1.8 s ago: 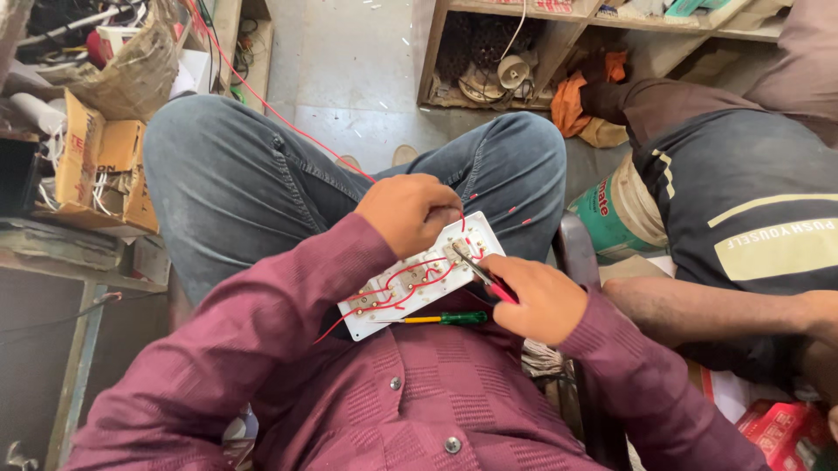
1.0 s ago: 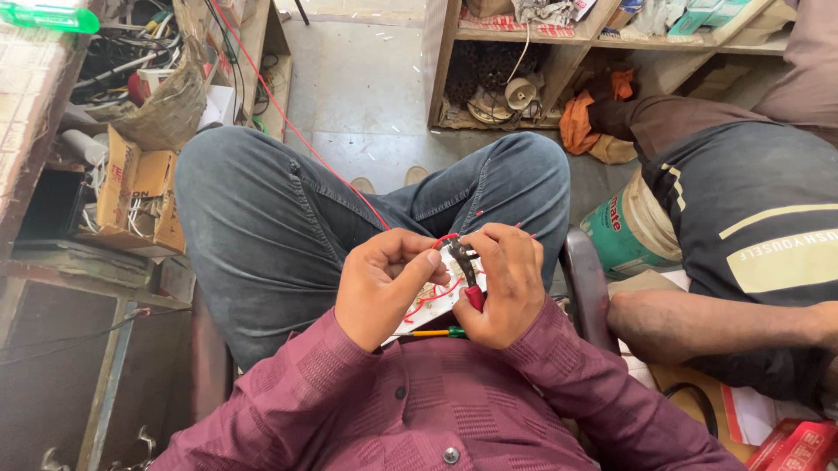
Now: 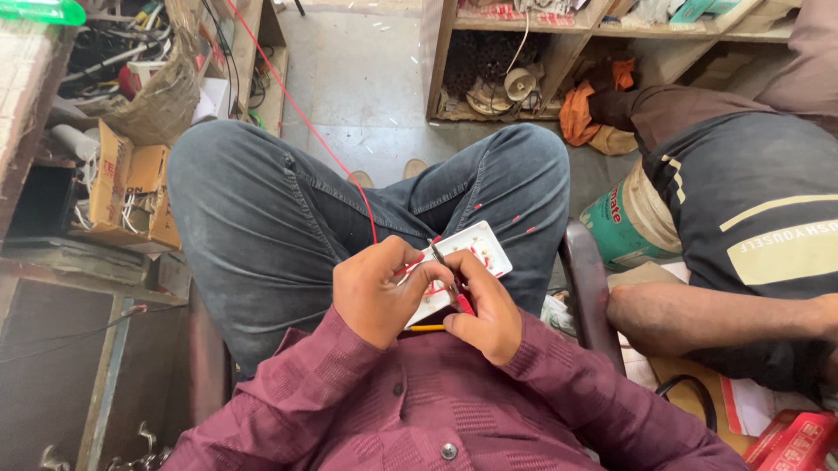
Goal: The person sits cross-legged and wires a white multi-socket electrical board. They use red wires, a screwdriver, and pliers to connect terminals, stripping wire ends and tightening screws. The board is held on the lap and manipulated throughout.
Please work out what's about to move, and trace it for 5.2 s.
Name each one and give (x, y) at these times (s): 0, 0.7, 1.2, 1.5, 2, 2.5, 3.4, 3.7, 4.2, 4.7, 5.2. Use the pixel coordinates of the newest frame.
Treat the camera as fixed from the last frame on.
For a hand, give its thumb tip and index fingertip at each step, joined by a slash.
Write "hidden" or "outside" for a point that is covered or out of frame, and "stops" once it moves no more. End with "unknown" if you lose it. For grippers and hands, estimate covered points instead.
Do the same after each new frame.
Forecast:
red-handled wire stripper pliers: (456, 288) (455, 293) (453, 291) (449, 294) (507, 194) (516, 191) stops
long red wire: (314, 131) (322, 137) (320, 143) (320, 142) (315, 137) (331, 157) (323, 168) (331, 170) stops
left hand: (439, 264)/(414, 259) (418, 277)/(417, 269) (442, 297)/(419, 276) (445, 295)/(401, 291) (397, 250)/(397, 256) (424, 257)/(426, 222) (354, 297)/(358, 287) (370, 291)/(371, 305) (363, 305)/(374, 280) (354, 303)/(346, 266) (357, 288)/(362, 322)
right hand: (455, 318)/(442, 273) (462, 319)/(455, 265) (460, 315)/(454, 272) (456, 320)/(449, 277) (493, 211)/(512, 159) (449, 242)/(444, 227) (375, 294)/(375, 282) (380, 301)/(378, 288) (391, 293)/(388, 281) (388, 298)/(388, 288) (389, 301)/(389, 291)

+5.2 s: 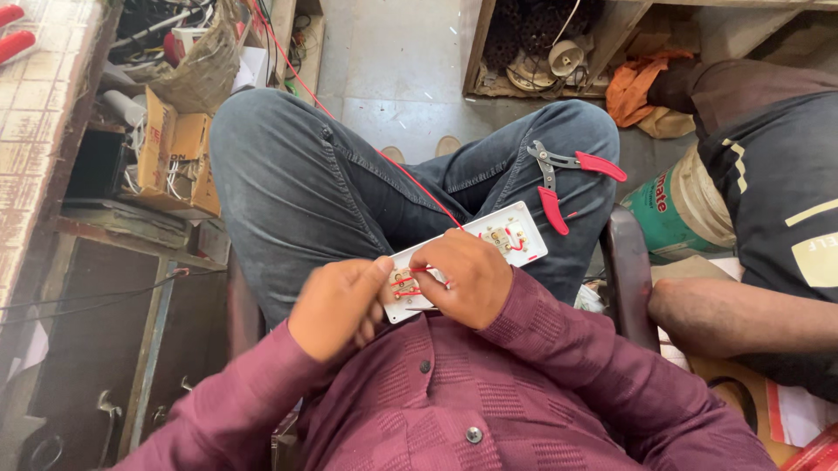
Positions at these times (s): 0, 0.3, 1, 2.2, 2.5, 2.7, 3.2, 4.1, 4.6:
left hand: (388, 265)/(391, 299) (393, 286)/(390, 280) (395, 272)/(401, 269) (476, 236)/(494, 220) (460, 255)/(465, 234) (459, 257)/(460, 250) (454, 258)/(449, 255) (458, 266)/(456, 267) (457, 263)/(453, 258)
right hand: (420, 280)/(420, 270) (422, 280)/(419, 269) (426, 275)/(424, 266) (471, 255)/(465, 241) (477, 257)/(474, 248) (485, 256)/(482, 250) (487, 277)/(475, 267) (477, 257)/(480, 249) (489, 254)/(477, 251)

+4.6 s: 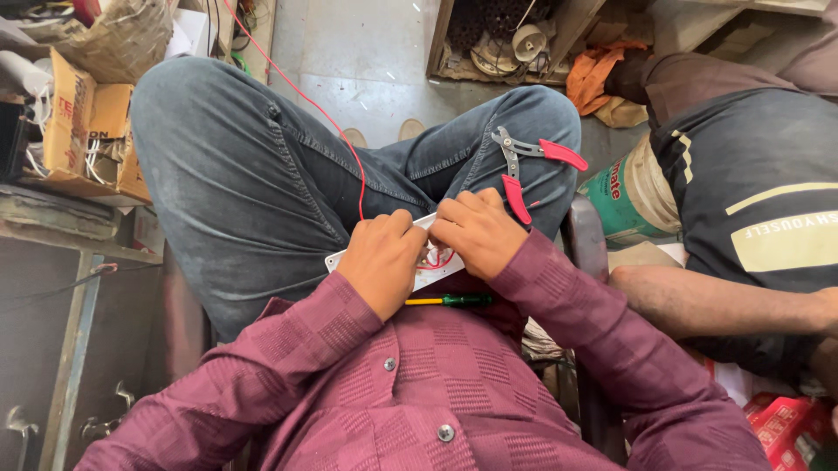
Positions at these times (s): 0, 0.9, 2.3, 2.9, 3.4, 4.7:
green and yellow screwdriver: (441, 301) (441, 301) (441, 301) (479, 286) (493, 242) (455, 238)
left hand: (420, 252)/(416, 247) (421, 258)/(418, 255) (426, 249)/(423, 244) (426, 247)/(438, 242) stops
right hand: (453, 243)/(441, 240) (446, 247)/(438, 241) (462, 238)/(456, 223) (514, 296)/(498, 278) (524, 249)/(517, 236) (480, 245)/(476, 229)

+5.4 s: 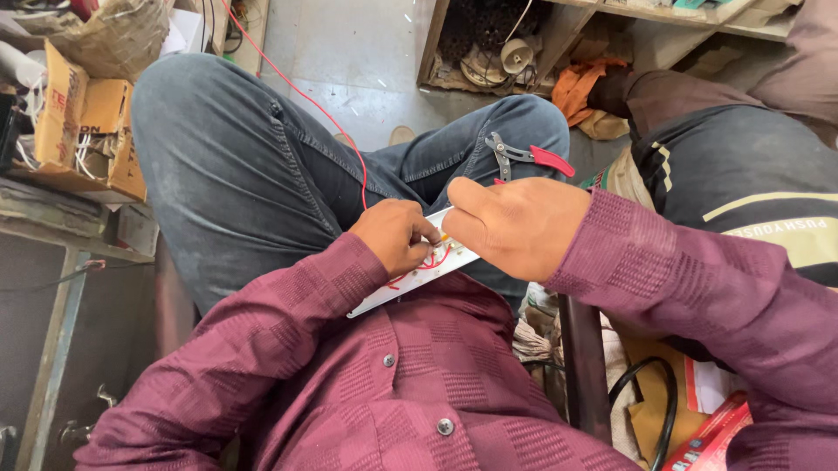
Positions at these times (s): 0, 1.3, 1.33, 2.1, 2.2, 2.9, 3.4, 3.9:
white multi-socket board: (426, 264) (452, 250) stops
red-handled wire stripper pliers: (516, 158) (516, 158) (516, 158) (507, 172) (508, 170) (547, 180) (516, 253) (513, 247)
green and yellow screwdriver: (446, 237) (484, 271) (484, 272) (431, 301) stops
long red wire: (325, 113) (299, 111) (300, 109) (308, 90) (310, 93) (312, 91) (318, 77) (313, 81)
left hand: (425, 250)/(434, 241) (409, 210)/(410, 204) (417, 209)/(418, 205) (476, 214)/(480, 207) (475, 213)/(481, 207) (479, 209)/(483, 200) stops
right hand: (472, 243)/(470, 227) (526, 274)/(517, 259) (522, 275)/(514, 261) (491, 226)/(523, 151) (493, 220)/(525, 153) (526, 210)/(552, 161) (523, 289)/(507, 247) (521, 276)/(505, 246)

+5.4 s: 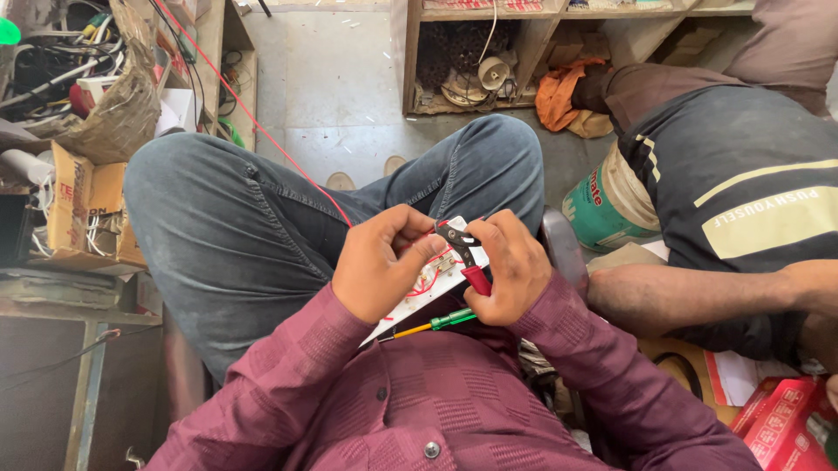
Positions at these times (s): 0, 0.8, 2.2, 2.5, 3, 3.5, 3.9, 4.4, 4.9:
red-handled wire stripper pliers: (467, 258) (510, 254) (480, 273) (501, 223) (500, 181) stops
long red wire: (268, 136) (289, 146) (286, 166) (286, 165) (277, 130) (292, 142) (288, 139) (286, 153) (288, 153)
left hand: (443, 241)/(434, 233) (455, 266)/(441, 248) (468, 263)/(430, 263) (463, 263)/(434, 251) (412, 262)/(390, 252) (396, 257)/(386, 280) (386, 266)/(387, 256) (398, 248)/(403, 250) (403, 261)/(403, 257)
right hand: (472, 283)/(470, 227) (508, 290)/(505, 226) (487, 305)/(478, 257) (500, 257)/(505, 202) (423, 263)/(413, 252) (407, 271)/(418, 271) stops

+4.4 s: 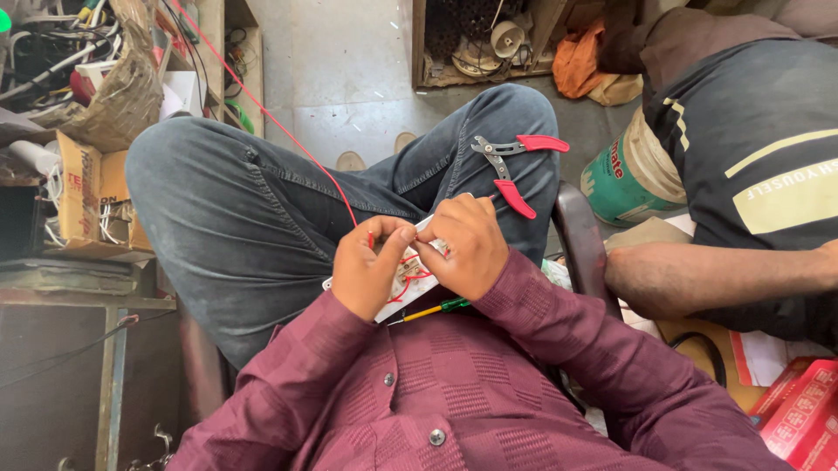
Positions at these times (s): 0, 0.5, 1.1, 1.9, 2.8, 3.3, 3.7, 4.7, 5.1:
white multi-socket board: (409, 272) (409, 272) (409, 272) (418, 253) (413, 253) (413, 253) (415, 253) (428, 256) (425, 258)
green and yellow screwdriver: (435, 309) (435, 309) (435, 309) (435, 309) (435, 309) (435, 309) (435, 309) (479, 293) (539, 204)
long red wire: (288, 135) (290, 134) (293, 151) stops
left hand: (407, 230)/(412, 232) (413, 243)/(412, 238) (455, 236)/(448, 232) (460, 242)/(453, 242) (460, 237)/(452, 234) (461, 234)/(454, 234) (460, 236)/(454, 236) (465, 234)/(467, 222) (468, 230)/(479, 225)
right hand: (419, 245)/(431, 245) (422, 251)/(433, 248) (469, 232)/(471, 219) (480, 225)/(482, 218) (486, 230)/(473, 226) (477, 232)/(475, 224) (481, 230)/(478, 223) (520, 293)/(511, 276) (579, 198)/(581, 180)

